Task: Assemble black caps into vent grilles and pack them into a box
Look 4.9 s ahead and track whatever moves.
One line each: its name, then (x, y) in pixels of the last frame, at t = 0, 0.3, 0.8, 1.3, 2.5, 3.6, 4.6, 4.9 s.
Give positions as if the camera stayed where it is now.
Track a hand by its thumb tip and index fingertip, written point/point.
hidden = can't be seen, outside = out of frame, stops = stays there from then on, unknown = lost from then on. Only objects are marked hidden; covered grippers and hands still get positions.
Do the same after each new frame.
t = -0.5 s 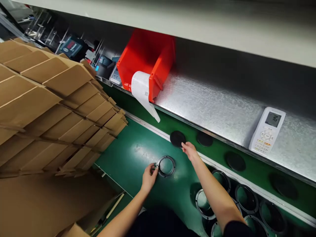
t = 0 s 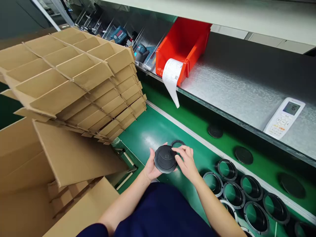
black round vent cap: (165, 159) (162, 168) (163, 164) (176, 147) (167, 136) stops
black round vent cap: (215, 131) (215, 131) (215, 131) (215, 131) (203, 126) (171, 168) (185, 161) (177, 156)
black vent ring: (178, 145) (178, 145) (178, 145) (178, 145) (169, 136) stops
black vent ring: (212, 184) (212, 184) (212, 184) (212, 184) (212, 184) (212, 184) (184, 162) (177, 157)
left hand: (152, 148)/(166, 145) (146, 155)/(164, 149) (153, 152)/(166, 153) (159, 151)/(164, 154) (167, 149)/(171, 142) (155, 158)/(174, 161) (183, 159)/(181, 156) (172, 152)/(170, 154)
right hand: (175, 156)/(173, 150) (170, 159)/(162, 161) (164, 180)/(162, 163) (171, 155)/(177, 139) (207, 123)/(207, 129) (179, 182)/(172, 165) (182, 172)/(189, 154) (171, 163)/(177, 147)

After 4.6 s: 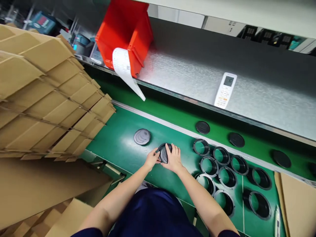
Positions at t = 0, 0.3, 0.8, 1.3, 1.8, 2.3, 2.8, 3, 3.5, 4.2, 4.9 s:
black round vent cap: (165, 153) (156, 151) (157, 148) (139, 148) stops
black round vent cap: (202, 127) (202, 127) (202, 127) (181, 124) (147, 153) (147, 164) (174, 153) (198, 144) (173, 143) (166, 141) (153, 135)
black round vent cap: (236, 140) (236, 140) (236, 140) (236, 140) (236, 140) (236, 140) (236, 140) (236, 140) (236, 140) (235, 130) (158, 140)
black vent ring: (163, 155) (155, 152) (157, 149) (139, 149) stops
black vent ring: (201, 147) (201, 147) (201, 147) (201, 147) (201, 147) (201, 147) (201, 147) (198, 147) (173, 145) (166, 142) (153, 136)
left hand: (162, 152)/(160, 149) (148, 148)/(149, 151) (166, 158)/(169, 153) (157, 150)/(156, 140) (130, 148)/(144, 141) (128, 157)/(146, 145) (168, 144)/(174, 146) (174, 147)/(175, 148) (159, 152)/(160, 151) (179, 151)/(182, 146) (145, 135)/(155, 132)
right hand: (163, 165)/(166, 145) (150, 159)/(154, 142) (178, 131)/(179, 126) (185, 127)/(188, 131) (155, 151)/(149, 146) (166, 149)/(150, 152) (170, 167)/(175, 140) (191, 152)/(201, 136) (170, 144)/(174, 134) (228, 126)/(230, 130) (165, 143)/(167, 138)

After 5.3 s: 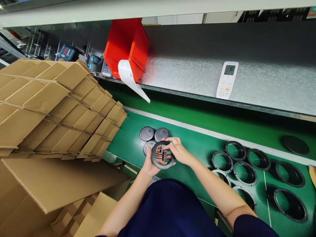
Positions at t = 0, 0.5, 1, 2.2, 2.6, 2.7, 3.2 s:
black round vent cap: (149, 148) (149, 148) (149, 148) (152, 148) (157, 149) (158, 153) (59, 236)
black round vent cap: (163, 155) (173, 156) (222, 156) (174, 154) (174, 160) (159, 172) outside
black vent ring: (149, 149) (149, 149) (149, 149) (152, 150) (158, 149) (159, 154) (62, 234)
black vent ring: (222, 162) (222, 162) (218, 159) (177, 155) (179, 157) (166, 169) outside
left hand: (149, 146)/(164, 141) (165, 145)/(176, 148) (215, 181)/(212, 170) (156, 156)/(148, 152) (166, 155)/(151, 142) (167, 162)/(154, 145) outside
right hand: (169, 145)/(161, 150) (169, 176)/(171, 154) (213, 169)/(225, 145) (171, 162)/(176, 147) (175, 164)/(177, 146) unknown

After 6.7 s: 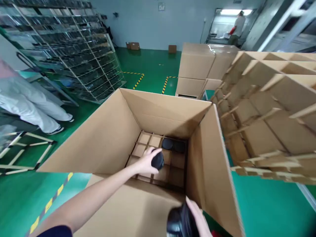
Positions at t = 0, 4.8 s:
left hand: (156, 174)/(161, 150) outside
right hand: (181, 231)/(187, 196) outside

